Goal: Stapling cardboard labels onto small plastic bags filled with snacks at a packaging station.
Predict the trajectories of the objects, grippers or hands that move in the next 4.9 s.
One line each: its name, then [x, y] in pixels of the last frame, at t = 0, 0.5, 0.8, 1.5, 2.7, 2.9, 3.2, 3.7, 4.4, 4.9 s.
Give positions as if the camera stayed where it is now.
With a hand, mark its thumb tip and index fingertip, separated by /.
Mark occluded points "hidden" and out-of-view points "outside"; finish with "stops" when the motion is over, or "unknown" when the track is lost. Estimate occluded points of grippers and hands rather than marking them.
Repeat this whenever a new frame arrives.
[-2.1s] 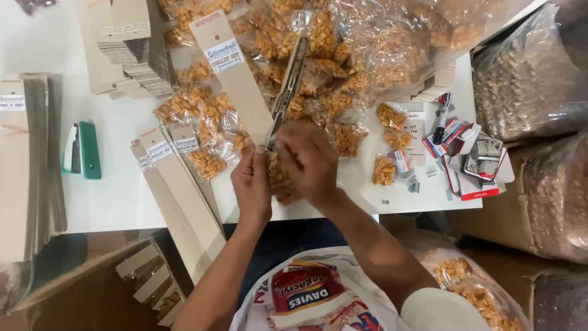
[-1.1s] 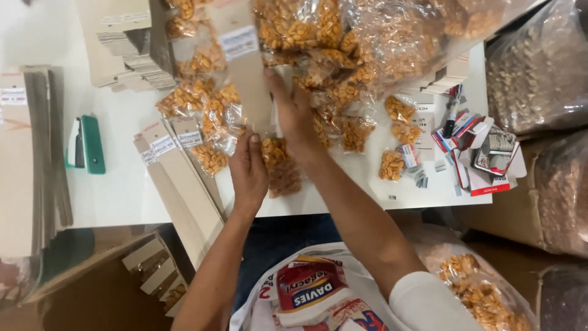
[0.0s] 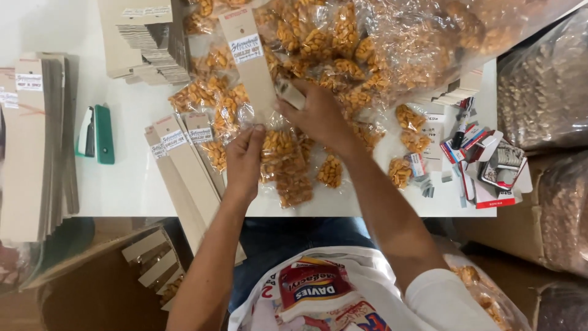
beige stapler: [290, 94] [268, 67] [312, 55] [261, 71] [253, 65] [254, 65] [265, 57] [284, 70] [235, 54] [291, 118]
labeled cardboard strip with snack bags: [265, 106] [242, 107] [241, 120] [245, 123] [248, 124] [252, 133] [237, 135] [237, 144] [249, 143] [74, 278]
small snack bag: [278, 143] [268, 143] [262, 154] hidden hidden hidden hidden hidden hidden hidden
small snack bag: hidden hidden [264, 69] [259, 137] hidden hidden hidden hidden hidden hidden
small snack bag: hidden hidden hidden hidden hidden hidden hidden [243, 117] [248, 139] hidden
left hand: [260, 126]/[269, 139] [243, 133]/[252, 144] [238, 132]/[234, 122] [237, 126]/[248, 145] [229, 115]/[233, 144] [231, 120]/[250, 139] [206, 120]/[217, 151] [215, 125]/[213, 114] [228, 129]/[240, 149] outside/[10, 314]
right hand: [273, 108]/[280, 100] [247, 78]/[260, 53] [287, 63]/[291, 50] [244, 51]/[238, 77] [229, 71]/[240, 75] [241, 41]/[235, 81] [245, 62]/[250, 70] [258, 80]/[256, 86] [220, 37]/[226, 75] [272, 85]/[273, 103]

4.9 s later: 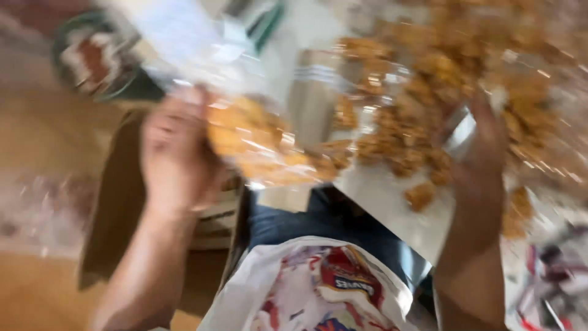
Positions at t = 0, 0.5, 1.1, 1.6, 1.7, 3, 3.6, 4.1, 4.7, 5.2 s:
beige stapler: [462, 131] [461, 182] [482, 187] [349, 187] [353, 206] [426, 134] [449, 89] [412, 121] [417, 104] [423, 91]
labeled cardboard strip with snack bags: [243, 129] [155, 171] [207, 204] hidden hidden hidden hidden hidden hidden hidden
labeled cardboard strip with snack bags: [303, 129] [303, 129] [303, 129] [307, 127] [308, 130] [384, 31] [380, 22] [352, 34] [391, 32] [383, 23]
small snack bag: hidden hidden hidden [374, 150] [372, 159] [378, 159] [381, 136] [356, 142] hidden hidden
left hand: [200, 95]/[209, 120] [139, 176]/[146, 169] [233, 186]/[235, 190] [312, 197]/[293, 163] [305, 195]/[290, 163] [388, 131]/[395, 132] [374, 120]/[375, 119] [345, 130]/[348, 136] [394, 91]/[385, 113] [376, 126]/[371, 138]
right hand: [476, 92]/[455, 107] [468, 156]/[452, 164] [452, 182]/[458, 175] [359, 187]/[360, 167] [362, 191]/[361, 182] [401, 143]/[415, 117] [467, 70]/[416, 75] [418, 125]/[428, 98] [397, 100]/[406, 103] [454, 58]/[404, 53]

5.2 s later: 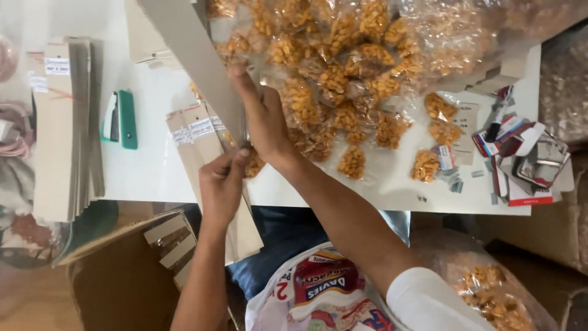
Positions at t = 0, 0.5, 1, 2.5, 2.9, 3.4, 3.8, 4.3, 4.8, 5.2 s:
beige stapler: [252, 103] [287, 134] [263, 117] [256, 88] [274, 78] [260, 116] [253, 92] [263, 91] [263, 90] [264, 111]
labeled cardboard strip with snack bags: [195, 60] [151, 83] [188, 70] [206, 70] [204, 87] [221, 86] [213, 94] [202, 100] [213, 115] [213, 104]
small snack bag: hidden [287, 98] [250, 158] [258, 152] [265, 161] hidden hidden hidden hidden hidden
left hand: [245, 152]/[253, 162] [222, 145]/[226, 136] [216, 144]/[238, 147] [235, 139]/[252, 141] [246, 150]/[261, 147] [214, 126]/[232, 125] [238, 141]/[252, 154] [238, 145]/[241, 139] [223, 141]/[224, 134] [225, 141]/[228, 135]
right hand: [237, 72]/[218, 79] [282, 129]/[283, 113] [246, 125]/[251, 118] [238, 75]/[234, 84] [263, 88]/[281, 67] [253, 137]/[252, 110] [233, 81]/[237, 98] [257, 100]/[278, 82] [273, 101]/[274, 85] [256, 135]/[256, 123]

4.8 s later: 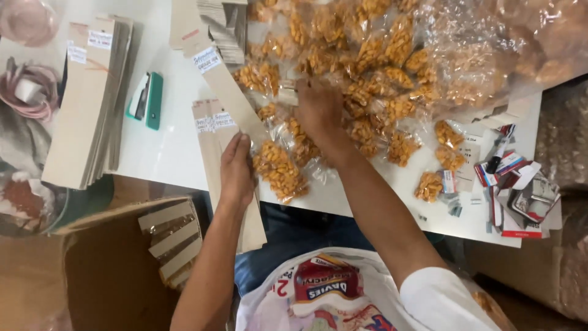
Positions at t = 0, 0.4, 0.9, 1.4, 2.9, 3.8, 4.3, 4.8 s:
beige stapler: [288, 94] [295, 110] [277, 91] [290, 109] [322, 105] [310, 83] [324, 92] [297, 70]
labeled cardboard strip with snack bags: [239, 109] [244, 98] [248, 104] [232, 117] [256, 118] [289, 136] [274, 126] [283, 137]
small snack bag: hidden [286, 124] [273, 150] [265, 154] hidden hidden hidden hidden
small snack bag: hidden hidden hidden hidden [308, 144] [295, 148] [284, 144] hidden
small snack bag: hidden hidden hidden hidden hidden hidden [329, 120] [285, 139]
left hand: [245, 135]/[245, 129] [249, 134]/[250, 130] [260, 132]/[271, 146] [248, 143]/[247, 140] [253, 129]/[249, 122] [275, 138]/[288, 142] [258, 128]/[259, 116] [272, 127]/[281, 144]
right hand: [295, 106]/[300, 91] [284, 131]/[285, 120] [262, 80]/[256, 92] [292, 116]/[295, 95] [296, 114]/[301, 117] [300, 73]/[280, 79] [303, 109]/[303, 99] [284, 51]/[268, 73]

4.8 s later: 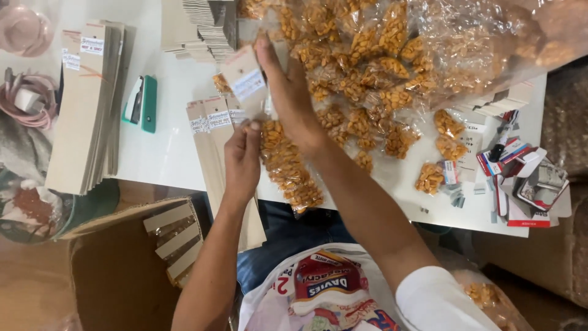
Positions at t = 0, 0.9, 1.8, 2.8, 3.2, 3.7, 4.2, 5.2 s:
beige stapler: [278, 64] [267, 81] [316, 103] [384, 147] [298, 142] [302, 151] [281, 166] [275, 115]
labeled cardboard strip with snack bags: [271, 133] [257, 135] [136, 211] hidden hidden hidden hidden hidden
labeled cardboard strip with snack bags: [234, 170] [234, 170] [234, 170] [234, 170] [235, 168] [241, 168] [221, 85] [224, 88]
small snack bag: hidden hidden hidden hidden hidden [300, 113] [260, 195] [263, 166]
left hand: [259, 123]/[270, 140] [205, 117]/[252, 106] [121, 222]/[129, 232] [200, 264]/[200, 256] [261, 228]/[227, 211] [240, 228]/[231, 229] [246, 172]/[259, 180] [246, 159]/[252, 154]
right hand: [262, 45]/[251, 69] [251, 95]/[256, 68] [304, 68]/[296, 78] [378, 117]/[374, 126] [290, 152]/[301, 134] [303, 135]/[304, 133] [273, 165]/[272, 154] [270, 93]/[252, 114]

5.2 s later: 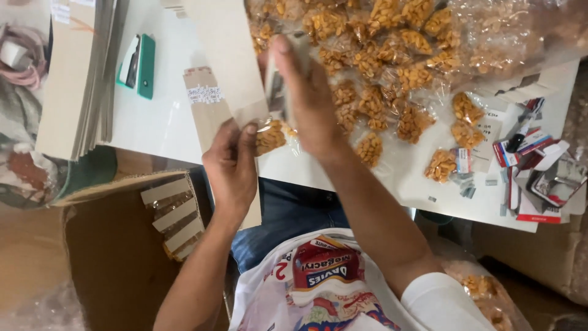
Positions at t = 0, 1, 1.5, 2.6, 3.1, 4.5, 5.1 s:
beige stapler: [287, 78] [299, 108] [297, 69] [292, 85] [280, 81] [318, 155] [300, 96]
labeled cardboard strip with snack bags: [230, 51] [239, 46] [244, 40] [243, 51] [242, 53] [215, 69] [260, 61]
small snack bag: hidden [296, 131] [281, 136] hidden hidden hidden hidden
left hand: [251, 129]/[258, 124] [258, 121]/[269, 121] [263, 124]/[267, 149] [268, 116]/[274, 126] [264, 131]/[274, 137] [253, 117]/[253, 112] [267, 112]/[282, 115]
right hand: [283, 50]/[260, 77] [278, 126]/[281, 119] [284, 48]/[261, 62] [275, 96]/[286, 88] [254, 68]/[257, 55] [309, 154]/[319, 127] [282, 104]/[295, 105]

